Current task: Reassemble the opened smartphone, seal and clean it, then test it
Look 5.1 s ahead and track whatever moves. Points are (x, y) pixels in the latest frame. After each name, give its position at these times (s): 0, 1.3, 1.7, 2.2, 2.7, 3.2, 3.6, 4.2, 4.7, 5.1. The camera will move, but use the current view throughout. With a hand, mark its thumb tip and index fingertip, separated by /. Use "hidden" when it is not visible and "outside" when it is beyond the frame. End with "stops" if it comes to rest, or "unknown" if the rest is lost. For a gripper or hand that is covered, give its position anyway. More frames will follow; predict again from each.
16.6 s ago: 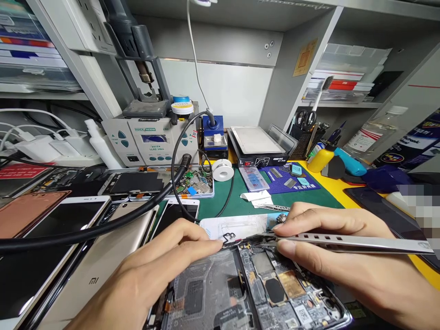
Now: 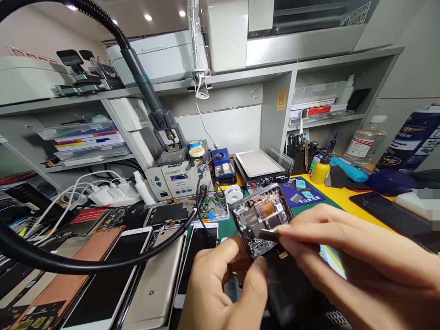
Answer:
opened smartphone chassis: (275, 252) hidden (272, 278) (256, 275) (254, 268) (255, 269) (258, 273) (254, 284) (255, 278) (256, 276)
plain metal scraper blade: (268, 236) (268, 228) (275, 230) (306, 189) (298, 176) (298, 186) (294, 180) hidden hidden hidden
right hand: (296, 247)/(286, 233) (274, 234)/(270, 234) (283, 232)/(277, 224) (302, 192)/(307, 186) (305, 176)/(298, 171) (295, 183)/(296, 180) (288, 185)/(289, 181) (287, 190)/(286, 185) unknown

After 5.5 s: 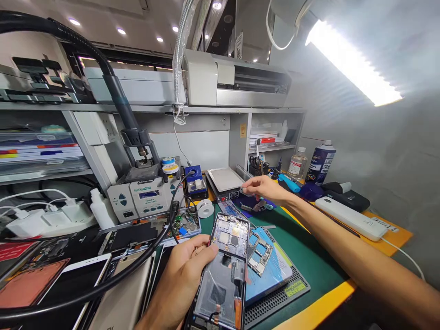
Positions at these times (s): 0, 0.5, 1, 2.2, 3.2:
opened smartphone chassis: (223, 273) (233, 266) hidden hidden (233, 254)
slotted razor blade: (243, 191) (234, 227) (227, 234) stops
left hand: (223, 239)/(222, 247) (233, 246)/(230, 245) unknown
right hand: (242, 190)/(241, 189) (237, 228)/(237, 233) (227, 236)/(231, 241) (232, 237)/(227, 244) (233, 236)/(225, 236)

